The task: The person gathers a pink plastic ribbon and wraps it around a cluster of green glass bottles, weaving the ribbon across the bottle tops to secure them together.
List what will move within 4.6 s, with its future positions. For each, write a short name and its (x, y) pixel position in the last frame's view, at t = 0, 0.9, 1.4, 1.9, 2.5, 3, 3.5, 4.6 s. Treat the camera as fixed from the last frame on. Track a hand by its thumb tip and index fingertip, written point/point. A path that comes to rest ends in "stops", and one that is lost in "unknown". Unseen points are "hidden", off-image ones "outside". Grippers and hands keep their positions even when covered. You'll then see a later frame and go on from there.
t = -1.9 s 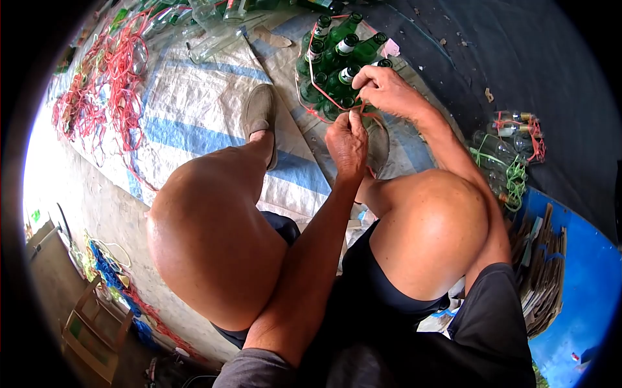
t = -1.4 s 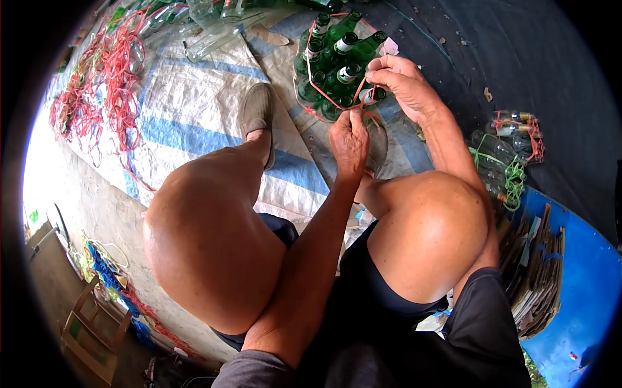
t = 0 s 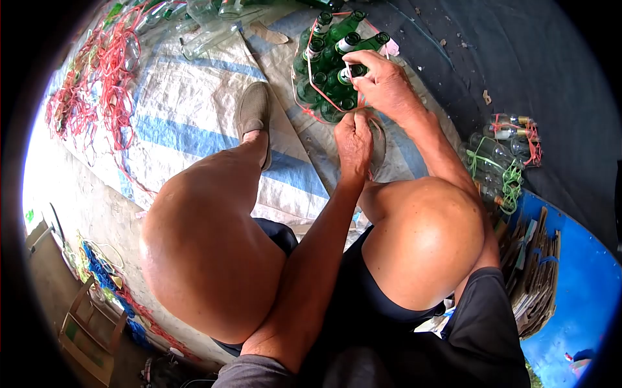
left hand: (359, 112)/(370, 117) (356, 118)/(361, 119) (355, 123)/(357, 122) (355, 126)/(353, 127) (360, 127)/(361, 129) (358, 105)/(352, 108) (345, 88)/(339, 93) (332, 106)/(328, 104)
right hand: (361, 78)/(348, 60) (349, 77)/(345, 63) (357, 82)/(350, 61) (374, 100)/(359, 65) (373, 96)/(361, 66) (365, 104)/(359, 69) (366, 102)/(360, 69) (362, 99)/(360, 67)

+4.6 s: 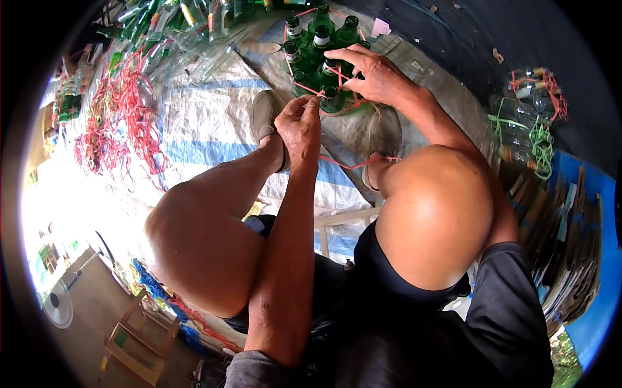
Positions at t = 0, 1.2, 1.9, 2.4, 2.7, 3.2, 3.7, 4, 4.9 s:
pink plastic ribbon: (328, 93) (319, 92) (317, 91) (319, 90) (321, 83) (325, 79) stops
left hand: (317, 97)/(315, 97) (316, 91)/(313, 94) (312, 88)/(310, 95) (314, 85)/(313, 96) (317, 83)/(318, 94) (316, 83)/(321, 95) (317, 84)/(323, 94) (317, 84)/(324, 91) (319, 85)/(327, 87)
right hand: (343, 84)/(329, 55) (335, 76)/(315, 88) (335, 76)/(320, 87) (330, 74)/(330, 71) (333, 68)/(334, 66) (344, 56)/(345, 53) (342, 47)/(344, 46) (339, 42)/(339, 43) (330, 42)/(332, 45)

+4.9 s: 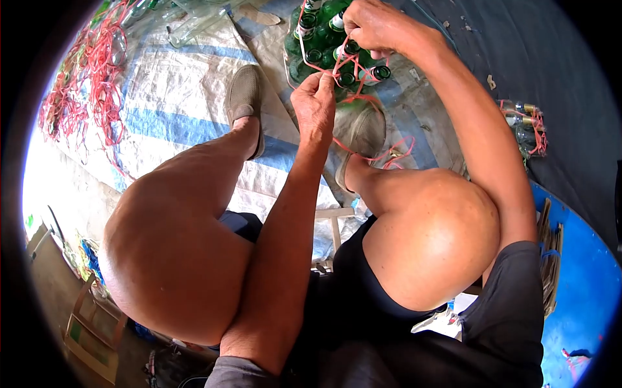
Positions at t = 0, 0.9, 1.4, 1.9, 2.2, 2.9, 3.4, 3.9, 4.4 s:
pink plastic ribbon: (342, 66) (336, 69) (325, 71) (326, 70) (329, 70) (333, 67) (330, 67) (332, 66) (323, 68)
left hand: (330, 73)/(336, 77) (318, 73)/(314, 75) (311, 71)/(307, 72) (311, 71)/(307, 75) (312, 65)/(304, 68) (322, 41)/(320, 41) (312, 43)/(307, 43) (305, 52)/(300, 50) (300, 61)/(298, 62)
right hand: (365, 31)/(364, 35) (368, 45)/(361, 43) (332, 77)/(359, 51) (332, 76)/(365, 46) (337, 76)/(362, 51) (341, 68)/(361, 55) (340, 73)/(362, 56) (344, 70)/(362, 55) (333, 74)/(360, 54)

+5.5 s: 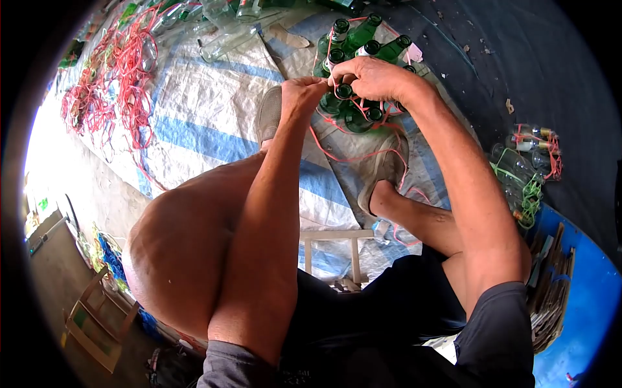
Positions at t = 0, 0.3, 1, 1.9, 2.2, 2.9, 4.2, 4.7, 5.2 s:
pink plastic ribbon: (342, 96) (344, 96) (358, 90) (362, 89) (363, 87) (359, 87) (374, 109) (394, 142) (398, 157)
left hand: (333, 78)/(328, 83) (337, 77)/(329, 83) (343, 76)/(340, 83) (342, 73)/(343, 83) (342, 75)/(343, 83) (332, 73)/(327, 70) (343, 100)/(341, 83) (369, 152)/(360, 146) (374, 165)/(364, 160)
right hand: (357, 85)/(337, 85) (360, 82)/(348, 79) (383, 87)/(397, 85) (394, 81)/(408, 93) (396, 76)/(402, 90) (391, 74)/(385, 71) (396, 135)/(398, 123) (429, 150)/(421, 136) (434, 163)/(429, 150)

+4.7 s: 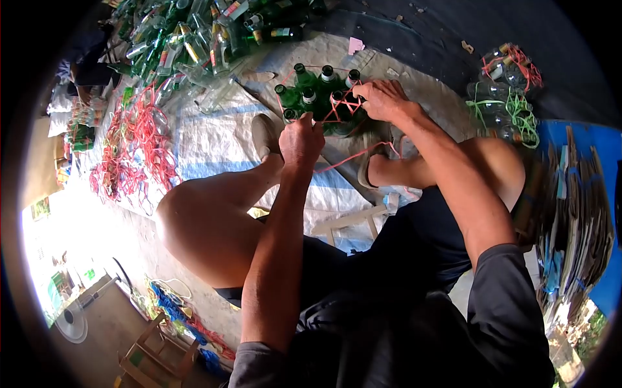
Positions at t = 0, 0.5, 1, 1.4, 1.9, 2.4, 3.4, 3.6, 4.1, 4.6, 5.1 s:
pink plastic ribbon: (336, 109) (341, 116) (339, 119) (349, 124) (350, 125) (344, 126) (345, 127) (345, 127) (343, 129) stops
left hand: (319, 122)/(312, 121) (327, 130)/(321, 130) (329, 132)/(322, 133) (341, 142)/(336, 144) (337, 143)/(331, 139) (333, 143)/(328, 138) (335, 137)/(332, 140) (336, 130)/(333, 133) (325, 122)/(326, 122) (319, 125)/(315, 130) (320, 145)/(320, 147)
right hand: (369, 103)/(359, 96) (368, 106)/(360, 99) (354, 121)/(342, 112) (365, 123)/(356, 121) (362, 128)/(357, 120) (361, 130)/(356, 117) (353, 127)/(338, 109) (352, 125)/(338, 108) stops

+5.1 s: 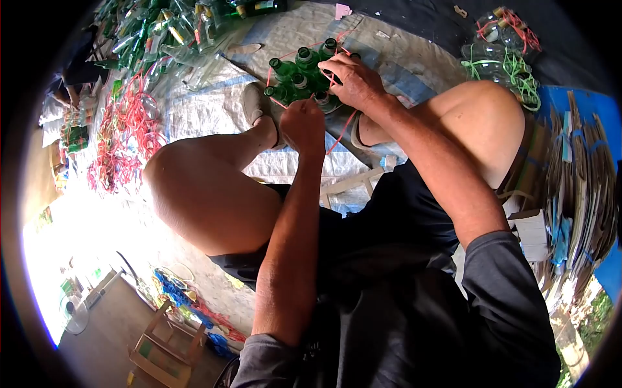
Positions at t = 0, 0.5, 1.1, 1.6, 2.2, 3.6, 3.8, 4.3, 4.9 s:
pink plastic ribbon: (328, 86) (325, 91) (323, 92) (319, 100) (309, 105) (303, 105) (302, 105) (303, 99) (302, 92)
left hand: (305, 101)/(306, 104) (310, 107)/(311, 107) (314, 107)/(318, 114) (315, 107)/(317, 111) (309, 110)/(312, 114) stops
right hand: (334, 83)/(323, 64) (332, 82)/(321, 64) (331, 83)/(320, 65) (331, 83)/(319, 64) (318, 91)/(308, 99) (312, 96)/(312, 97) (313, 93)/(311, 94) (310, 83)/(307, 83) (300, 66)/(295, 63)

